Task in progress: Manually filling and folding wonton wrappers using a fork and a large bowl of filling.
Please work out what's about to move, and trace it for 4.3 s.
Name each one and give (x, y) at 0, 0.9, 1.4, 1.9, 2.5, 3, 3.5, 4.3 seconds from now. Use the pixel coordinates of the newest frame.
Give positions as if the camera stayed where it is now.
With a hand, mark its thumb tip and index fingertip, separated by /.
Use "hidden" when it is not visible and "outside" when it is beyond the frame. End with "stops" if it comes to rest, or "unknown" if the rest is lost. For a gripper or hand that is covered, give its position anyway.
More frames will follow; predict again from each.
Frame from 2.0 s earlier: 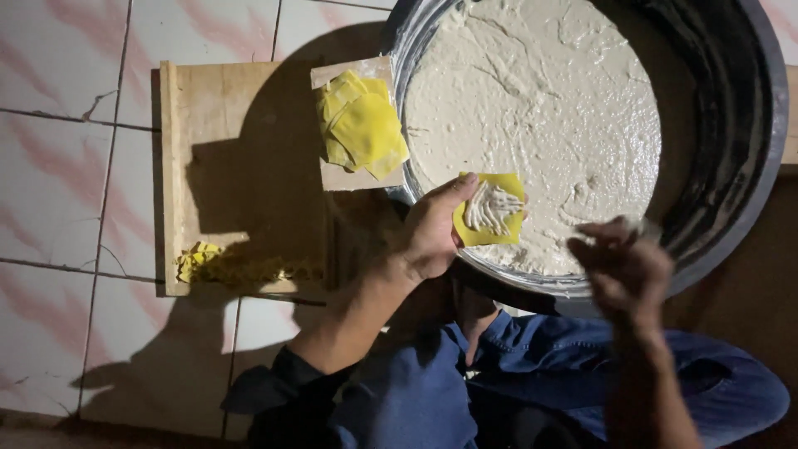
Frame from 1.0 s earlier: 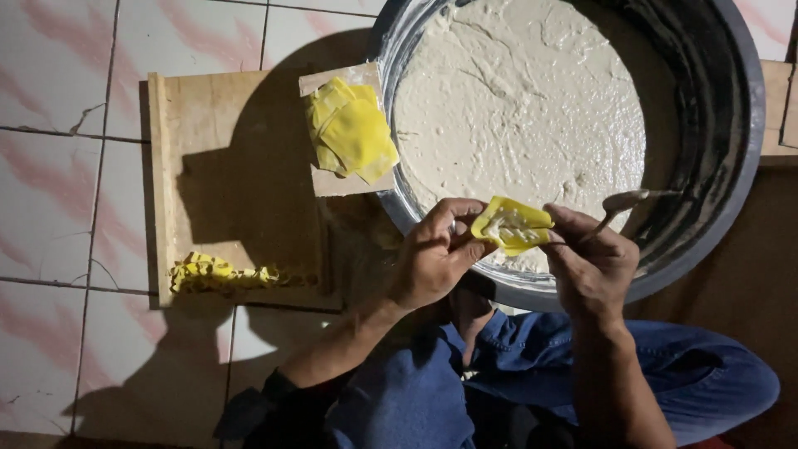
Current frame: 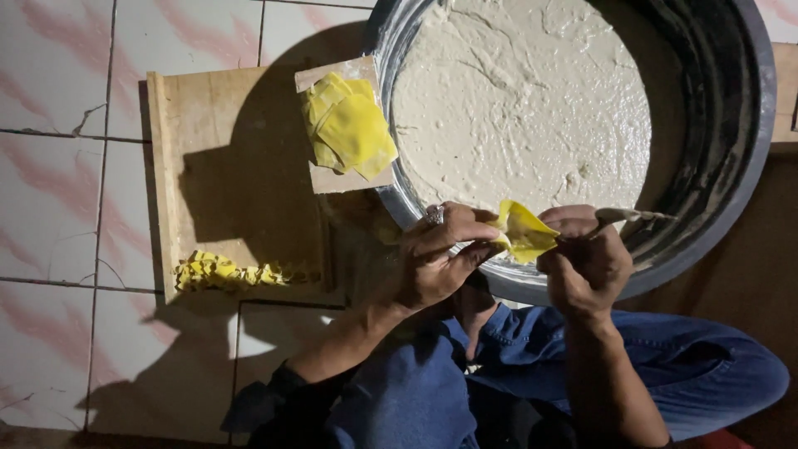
metal fork: (605, 220) (541, 251) (446, 235) (416, 230) (496, 209) (519, 208) (519, 208) (524, 212)
yellow wonton wrapper: (524, 232) (481, 253) (432, 273) (396, 273) (274, 242) hidden hidden hidden
left hand: (500, 241)/(501, 233) (478, 253)/(477, 228) (427, 265)/(432, 248) (384, 274)/(383, 258) (272, 254)/(273, 249) (236, 256)/(239, 251) (229, 266)/(236, 265) (357, 143)/(356, 147)
right hand: (541, 243)/(555, 233) (486, 253)/(506, 240) (450, 271)/(457, 231) (406, 268)/(418, 226) (477, 238)/(491, 222) (495, 236)/(509, 222) (498, 239)/(514, 224) (503, 244)/(511, 231)

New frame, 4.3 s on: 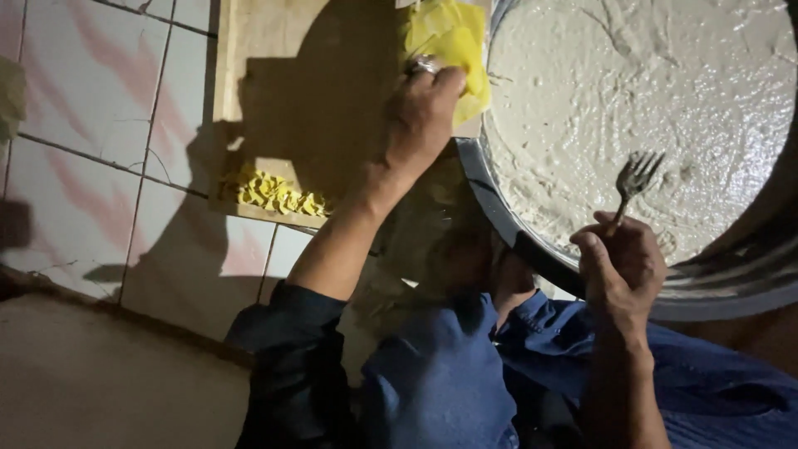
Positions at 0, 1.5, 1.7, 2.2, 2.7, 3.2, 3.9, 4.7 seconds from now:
metal fork: (623, 203) (588, 234) (588, 242) (618, 248) (589, 228) (631, 233) (638, 226) (614, 223)
yellow wonton wrapper: (456, 56) (466, 215) (456, 215) (492, 192) (581, 186) (555, 173) stops
left hand: (459, 83)/(455, 87) (449, 222)/(456, 204) (429, 216)/(432, 201) (475, 180)/(485, 177) (550, 158)/(580, 160) (538, 158)/(555, 156) (528, 151)/(558, 145) (529, 146)/(558, 133)
right hand: (586, 233)/(600, 221) (637, 270)/(608, 254) (620, 265)/(598, 258) (652, 282)/(628, 256) (586, 261)/(598, 238) (656, 255)/(650, 245) (660, 252)/(653, 240) (631, 251)/(629, 240)

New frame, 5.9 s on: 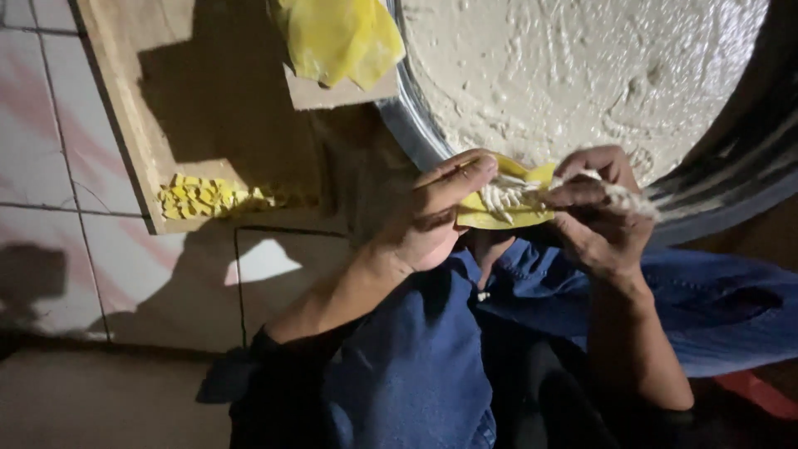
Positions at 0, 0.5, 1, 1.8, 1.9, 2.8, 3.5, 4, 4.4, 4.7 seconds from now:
metal fork: (611, 196) (624, 191) (567, 227) (433, 215) (422, 214) hidden (611, 159) (607, 147) (605, 139) (554, 173)
yellow wonton wrapper: (506, 197) (508, 196) (492, 213) (407, 258) (378, 243) (246, 176) hidden hidden hidden hidden
yellow wonton wrapper: hidden hidden hidden hidden hidden (351, 40) (351, 40) (322, 44) (387, 128) (393, 154)
left hand: (490, 162)/(522, 166) (481, 231)/(496, 168) (478, 221)/(482, 206) (402, 252)/(399, 239) (388, 258)/(400, 243) (237, 181)/(241, 179) (335, 80)/(313, 57) (288, 59)/(285, 44) (379, 160)/(360, 108) (374, 165)/(376, 130)
right hand: (548, 212)/(549, 194) (559, 213)/(568, 182) (518, 226)/(516, 203) (427, 248)/(433, 205) (422, 246)/(423, 200) (558, 183)/(577, 159) (567, 190)/(594, 172) (603, 183)/(611, 160) (618, 174)/(614, 150) (614, 201)/(571, 181)

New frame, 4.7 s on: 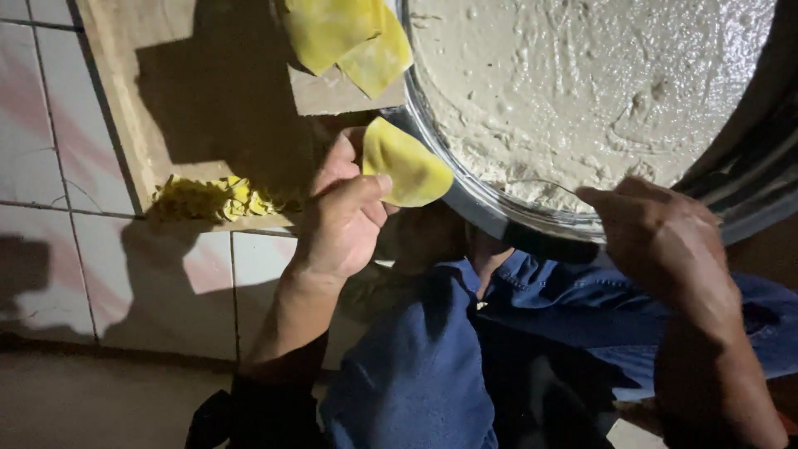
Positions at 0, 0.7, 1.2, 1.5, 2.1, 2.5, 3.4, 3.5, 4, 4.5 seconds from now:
metal fork: (561, 187) (559, 183) (568, 201) (550, 184) (573, 193) (583, 188) (524, 206) (520, 207) (545, 213) (538, 188)
yellow wonton wrapper: (404, 166) (408, 181) (428, 167) (506, 154) (495, 152) (503, 177) (501, 137) (489, 128) (476, 135) (448, 136)
left hand: (386, 178)/(389, 141) (403, 175)/(395, 158) (403, 150)/(431, 128) (460, 129)/(504, 123) (467, 132)/(496, 155) (473, 152)/(492, 179) (476, 170)/(447, 120) (462, 143)/(470, 105) (437, 132)/(478, 105) (412, 131)/(446, 105)
right hand: (621, 217)/(578, 195) (610, 213)/(569, 189) (600, 231)/(574, 209) (567, 226)/(566, 193) (611, 210)/(605, 204) (626, 206)/(611, 200) (542, 237)/(530, 216) (549, 236)/(536, 222) (580, 233)/(567, 220) (581, 206)/(554, 198)

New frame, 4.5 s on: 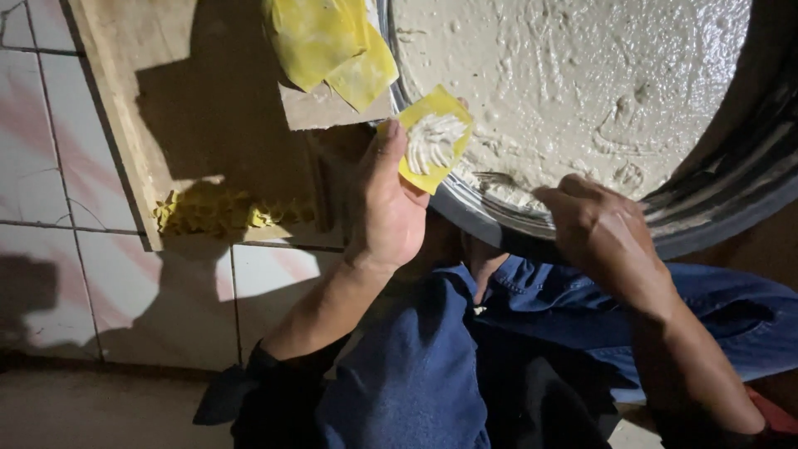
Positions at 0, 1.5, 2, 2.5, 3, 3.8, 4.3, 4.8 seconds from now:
metal fork: (524, 187) (616, 227) (648, 218) (665, 205) (651, 227) (565, 223) (436, 205) (606, 179)
yellow wonton wrapper: (431, 138) (487, 200) (510, 219) (529, 204) (537, 213) (490, 235) hidden hidden
left hand: (393, 135)/(427, 110) (462, 171)/(494, 167) (468, 250)/(513, 187) (489, 230)/(490, 204) (508, 230)/(507, 197) (477, 240)/(485, 210) (385, 239)/(396, 237) (251, 180)/(259, 177)
right hand: (565, 203)/(539, 196) (543, 224)/(556, 196) (560, 231)/(569, 218) (568, 228)/(598, 243) (567, 231)/(586, 216) (505, 243)/(543, 194) (435, 241)/(457, 193) (563, 200)/(593, 170)

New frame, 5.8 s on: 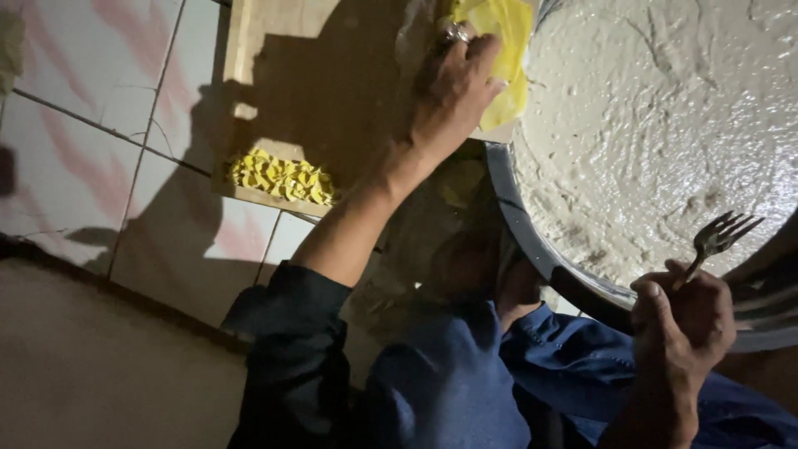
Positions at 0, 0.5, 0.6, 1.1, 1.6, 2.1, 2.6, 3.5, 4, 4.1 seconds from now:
metal fork: (696, 262) (679, 260) (679, 258) (652, 217) (646, 260) (617, 255) (615, 264) (642, 238) (636, 236) (594, 228)
yellow wonton wrapper: (496, 37) (479, 39) (476, 42) (467, 56) (422, 91) (478, 152) (503, 188) (590, 194) (560, 172) (574, 179)
left hand: (500, 85)/(492, 55) (471, 54)/(479, 55) (468, 52)/(474, 55) (449, 41)/(450, 45) (417, 89)/(417, 73) (474, 134)/(483, 116) (495, 166)/(517, 154) (583, 171)/(614, 178) (544, 153)/(574, 142) (553, 183)/(573, 149)
right hand: (646, 282)/(672, 270) (654, 292)/(675, 272) (658, 290)/(677, 272) (644, 248)/(635, 231) (688, 290)/(659, 263) (660, 305)/(633, 275) (664, 296)/(626, 275) (674, 268)/(667, 253) (661, 278)/(653, 257) (630, 284)/(617, 257)

